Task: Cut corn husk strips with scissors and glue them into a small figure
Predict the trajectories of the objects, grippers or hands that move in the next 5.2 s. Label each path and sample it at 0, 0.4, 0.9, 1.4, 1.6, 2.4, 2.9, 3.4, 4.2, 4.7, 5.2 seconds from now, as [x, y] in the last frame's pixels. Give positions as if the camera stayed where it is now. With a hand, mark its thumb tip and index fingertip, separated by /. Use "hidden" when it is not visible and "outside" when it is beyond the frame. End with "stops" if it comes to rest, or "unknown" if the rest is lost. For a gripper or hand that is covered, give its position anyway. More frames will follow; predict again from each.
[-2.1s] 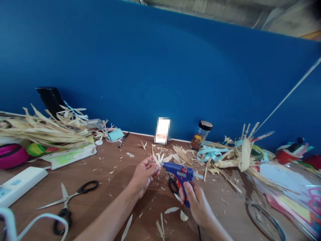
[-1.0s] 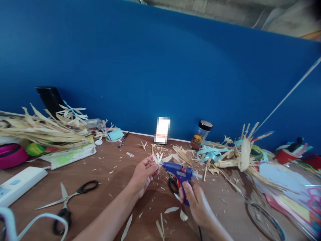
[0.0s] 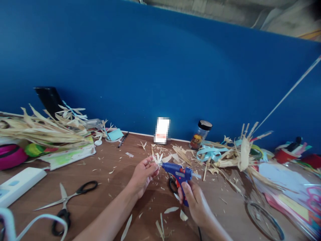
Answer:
blue hot glue gun: [181, 175] [182, 175] [218, 201] [245, 221] [245, 221] [253, 225] stops
small corn husk figure: [157, 160] [158, 159] [153, 156] [151, 154] [151, 155] [149, 154] [149, 154] [159, 162] [166, 169] stops
long narrow husk petal: [126, 227] [126, 227] [126, 227] [126, 227] [126, 227] [126, 227] [126, 222] [155, 187] [169, 171] stops
left hand: [159, 165]/[155, 157] [158, 164]/[155, 156] [153, 161]/[150, 155] [152, 160]/[149, 155] [151, 160]/[149, 155] [151, 158]/[147, 154] [151, 159]/[148, 155] [162, 167]/[159, 161] [167, 172]/[164, 164] [168, 175]/[164, 165] [168, 175]/[164, 165]
right hand: [183, 181]/[179, 191] [186, 179]/[183, 194] [225, 212]/[226, 203] [254, 239]/[259, 238] [257, 240]/[263, 240] [151, 230]/[151, 223] [136, 222]/[134, 221] [159, 180]/[161, 180] [171, 169]/[175, 169] stops

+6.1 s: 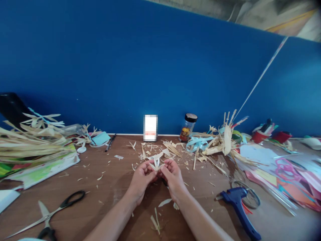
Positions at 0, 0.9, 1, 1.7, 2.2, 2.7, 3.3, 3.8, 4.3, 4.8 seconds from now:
left hand: [159, 170]/[154, 161] [157, 169]/[153, 160] [157, 169]/[153, 160] [157, 170]/[153, 158] [157, 169]/[153, 159] [157, 169]/[153, 160] [157, 169]/[154, 160] [155, 169]/[150, 155] [156, 168]/[151, 155] [158, 169]/[153, 157]
right hand: [162, 165]/[166, 163] [159, 167]/[161, 165] [159, 167]/[161, 165] [159, 167]/[163, 164] [159, 167]/[161, 166] [159, 166]/[160, 167] stops

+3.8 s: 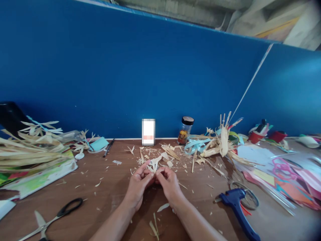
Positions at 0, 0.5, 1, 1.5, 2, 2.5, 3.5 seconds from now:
right hand: [156, 171]/[157, 173] [156, 172]/[157, 173] [156, 172]/[157, 173] [157, 171]/[157, 173] [156, 168]/[156, 168] [159, 168]/[159, 169] [181, 196]/[177, 193]

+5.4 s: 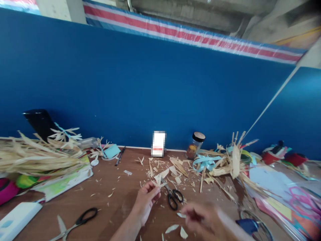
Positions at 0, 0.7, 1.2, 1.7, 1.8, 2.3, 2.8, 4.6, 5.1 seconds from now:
right hand: [192, 219]/[185, 217] [249, 195]/[243, 191] [224, 189]/[226, 191] [220, 190]/[219, 185] [220, 190]/[220, 186] [222, 195]/[219, 193] [188, 230]/[186, 224] outside [320, 37]/[240, 79]

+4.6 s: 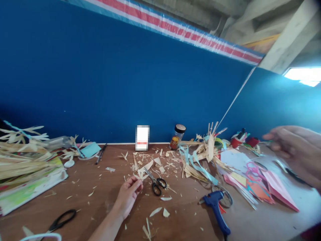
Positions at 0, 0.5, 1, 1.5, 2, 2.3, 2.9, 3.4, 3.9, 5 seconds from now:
small corn husk figure: [141, 176] [142, 176] [138, 177] [140, 179] [142, 178] [148, 184] [150, 186] stops
wide corn husk scrap: [147, 166] [147, 166] [147, 166] [147, 166] [147, 166] [156, 163] hidden hidden hidden hidden
left hand: [142, 181]/[140, 181] [143, 181]/[141, 181] [141, 183]/[140, 180] [143, 185]/[140, 182] [142, 183]/[141, 183] [147, 188]/[145, 188] [149, 189]/[146, 190] stops
right hand: [284, 130]/[267, 130] [260, 42]/[209, 75] [148, 180]/[148, 186] [146, 188]/[146, 195] [152, 167]/[153, 160] [162, 160]/[161, 156] [171, 154]/[170, 148] [162, 155]/[159, 156] [151, 155]/[147, 156] [144, 154]/[145, 156]

